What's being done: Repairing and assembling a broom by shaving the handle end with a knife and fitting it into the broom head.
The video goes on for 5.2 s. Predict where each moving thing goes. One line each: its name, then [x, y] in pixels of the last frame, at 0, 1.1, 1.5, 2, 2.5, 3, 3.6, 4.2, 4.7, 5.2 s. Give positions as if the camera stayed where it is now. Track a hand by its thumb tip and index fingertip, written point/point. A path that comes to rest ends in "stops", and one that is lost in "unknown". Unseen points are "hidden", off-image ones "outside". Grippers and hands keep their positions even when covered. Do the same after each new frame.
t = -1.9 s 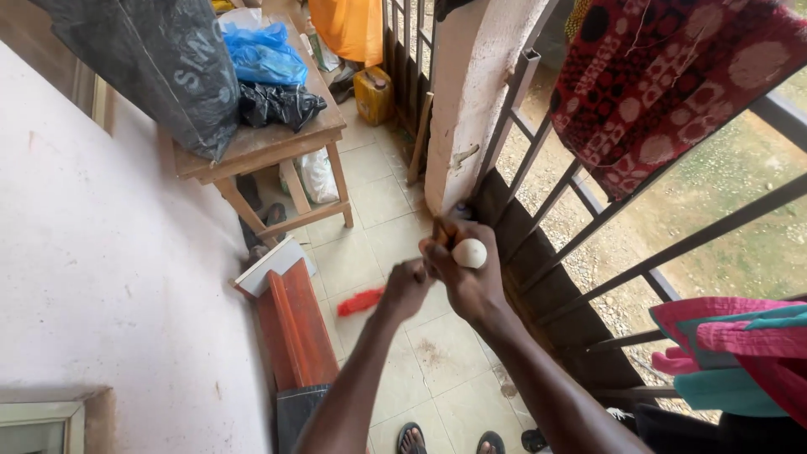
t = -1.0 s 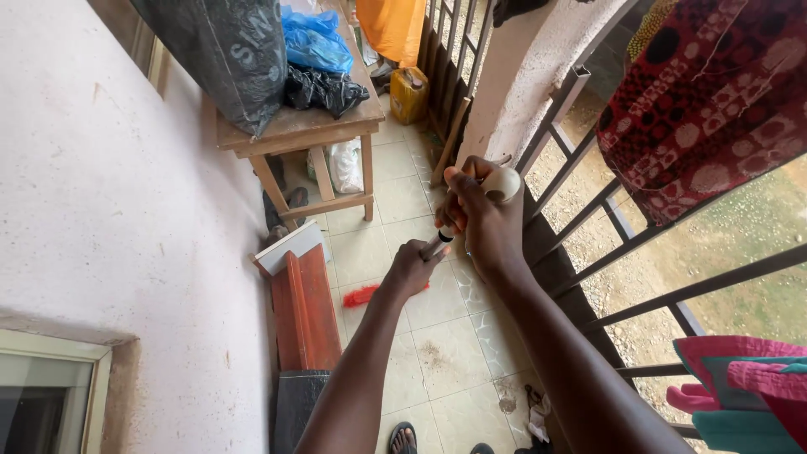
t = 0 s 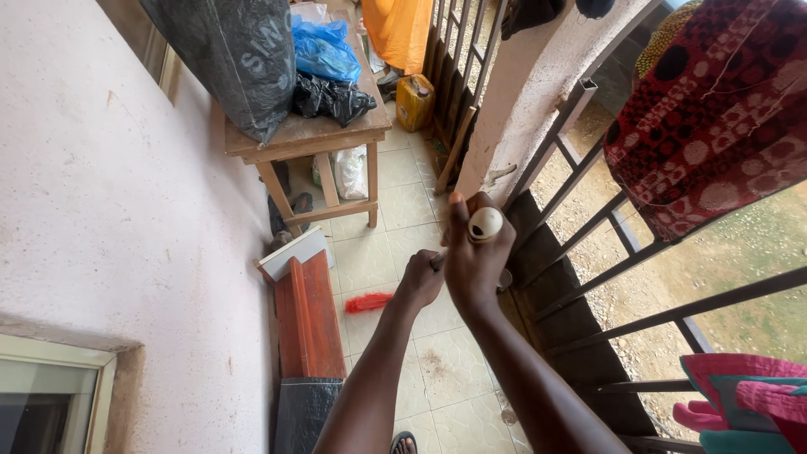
broom with red head: [375, 301] [403, 301] [456, 301] [460, 295] [457, 296] [449, 292] [440, 282] [439, 274] [402, 270] [368, 268]
left hand: [454, 261]/[440, 278] [459, 288]/[453, 287] [461, 253]/[453, 251] [453, 235]/[444, 239] [465, 221]/[459, 218] [468, 227]/[462, 225] [462, 239]/[458, 237] [458, 230]/[453, 236] [452, 232]/[449, 228] [420, 252]/[424, 252]
right hand: [455, 195]/[452, 224] [436, 249]/[456, 272] [442, 213]/[460, 231] [430, 191]/[452, 206] [445, 170]/[466, 185] [448, 179]/[467, 192] [435, 198]/[448, 206] [443, 200]/[451, 219] [427, 213]/[445, 230] [391, 253]/[393, 244]

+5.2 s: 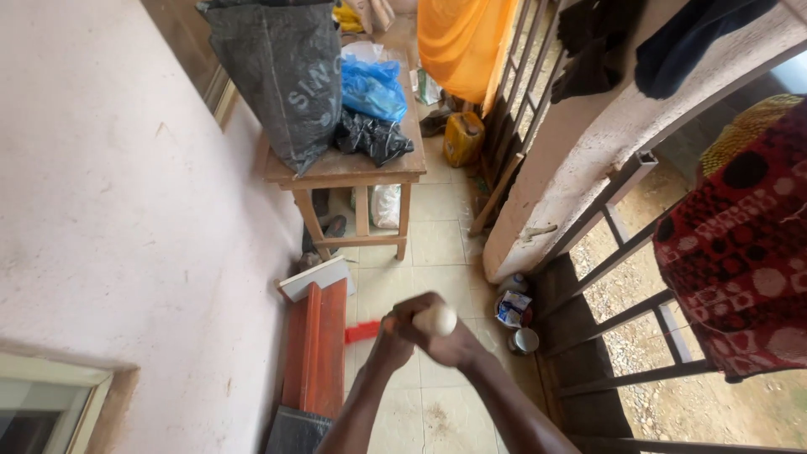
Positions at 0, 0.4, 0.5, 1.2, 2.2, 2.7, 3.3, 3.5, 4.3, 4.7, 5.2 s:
broom with red head: [367, 330] [369, 296] [358, 316] [346, 371] [407, 296] [447, 325] [476, 355] [488, 345] [536, 434] outside outside
left hand: [426, 319]/[431, 318] [405, 320]/[404, 315] [400, 330]/[405, 328] [405, 328]/[408, 332] [458, 298]/[458, 298] [501, 312]/[493, 313] [546, 320]/[527, 334] [545, 337]/[542, 340] [596, 445]/[595, 437] outside outside
right hand: [388, 327]/[394, 314] [355, 339]/[356, 334] [358, 342]/[363, 324] [360, 342]/[387, 348] [437, 301]/[459, 317] [489, 283]/[496, 301] [549, 282]/[552, 302] [540, 327]/[538, 331] outside/[618, 453] outside outside

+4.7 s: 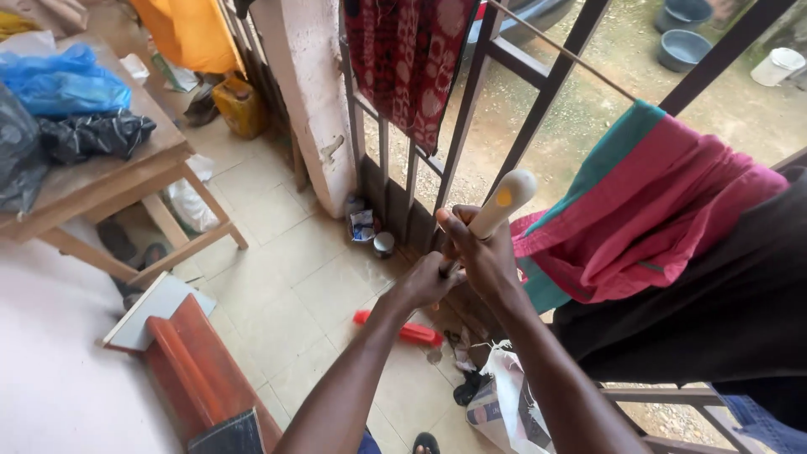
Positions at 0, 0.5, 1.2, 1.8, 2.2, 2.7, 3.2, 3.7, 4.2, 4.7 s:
broom with red head: [406, 330] [419, 341] [411, 329] [409, 325] [415, 327] [386, 310] stops
white sock: [462, 354] [462, 354] [462, 354] [462, 354] [462, 354] [462, 354] [462, 354] [462, 354] [440, 331] [445, 337]
black sock: [468, 387] [468, 387] [468, 387] [468, 387] [468, 387] [468, 387] [468, 387] [468, 387] [468, 387] [435, 355]
left hand: [466, 272]/[457, 269] [459, 269]/[452, 266] [450, 238]/[440, 214] [439, 241]/[433, 220] [437, 251]/[427, 226] [423, 338]/[408, 314] [413, 345]/[398, 317] [410, 342]/[406, 319] [413, 351]/[411, 334] [408, 352]/[405, 343]
right hand: [440, 214]/[454, 243] [442, 206]/[457, 229] [443, 180]/[447, 198] [484, 188]/[490, 196] [460, 228]/[478, 227] [445, 322]/[454, 316] [415, 342]/[423, 330] [425, 344]/[432, 335] [437, 349]/[442, 353] [437, 348]/[442, 349]

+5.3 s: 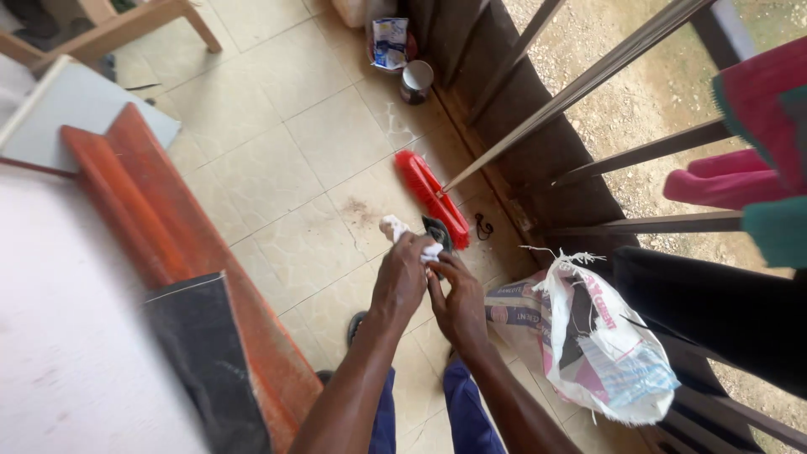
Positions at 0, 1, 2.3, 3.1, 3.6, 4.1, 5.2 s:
black sock: [436, 233] [491, 240] [495, 143] [383, 77] [309, 54] [305, 65] [290, 103]
left hand: [425, 266]/[432, 242] [354, 181]/[330, 155] [412, 140]/[366, 57] [414, 119]/[398, 113] [321, 60]/[358, 99] [316, 62]/[326, 130] [319, 106]/[316, 159]
right hand: [430, 273]/[430, 260] [519, 135]/[504, 93] [567, 74]/[507, 2] [476, 157]/[475, 89] [527, 77]/[511, 58] [534, 32]/[519, 24] [532, 52]/[509, 55]

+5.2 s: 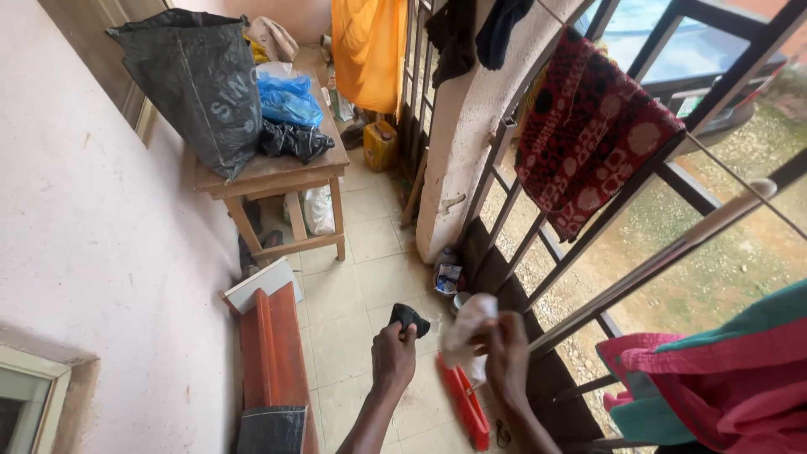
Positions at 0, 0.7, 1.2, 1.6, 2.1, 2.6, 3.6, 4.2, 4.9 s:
white sock: [469, 330] [423, 358] [410, 328] [388, 303] [340, 298] [318, 285] [280, 308] stops
black sock: [409, 319] [406, 324] [411, 306] [379, 323] [331, 321] [305, 307] [288, 298] stops
left hand: [417, 322]/[409, 338] [410, 325]/[401, 349] [387, 306]/[388, 315] [353, 277]/[348, 274] [304, 289]/[291, 283] [263, 287]/[240, 279] [250, 264]/[229, 264] [246, 248]/[217, 236] [307, 257]/[277, 228]
right hand: [483, 325]/[479, 322] [431, 329]/[429, 331] [388, 337]/[399, 306] [383, 293]/[389, 283] [329, 279]/[332, 282] [294, 268]/[299, 272] [276, 257]/[282, 260] [268, 248]/[270, 235] [315, 242]/[316, 222]

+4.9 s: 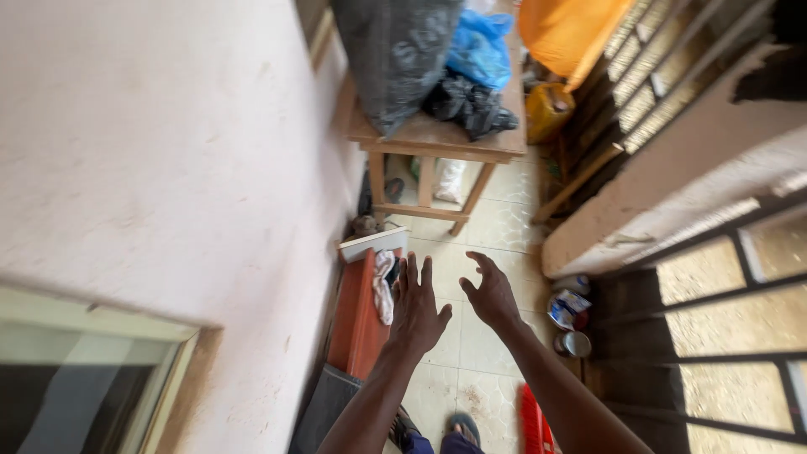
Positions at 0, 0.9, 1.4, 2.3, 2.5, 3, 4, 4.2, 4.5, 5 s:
broom with red head: [536, 425] [536, 425] outside outside outside outside outside outside outside outside
left hand: [449, 308]/[425, 257] outside outside outside outside outside outside outside outside outside
right hand: [459, 281]/[468, 253] outside outside outside outside outside outside outside unknown

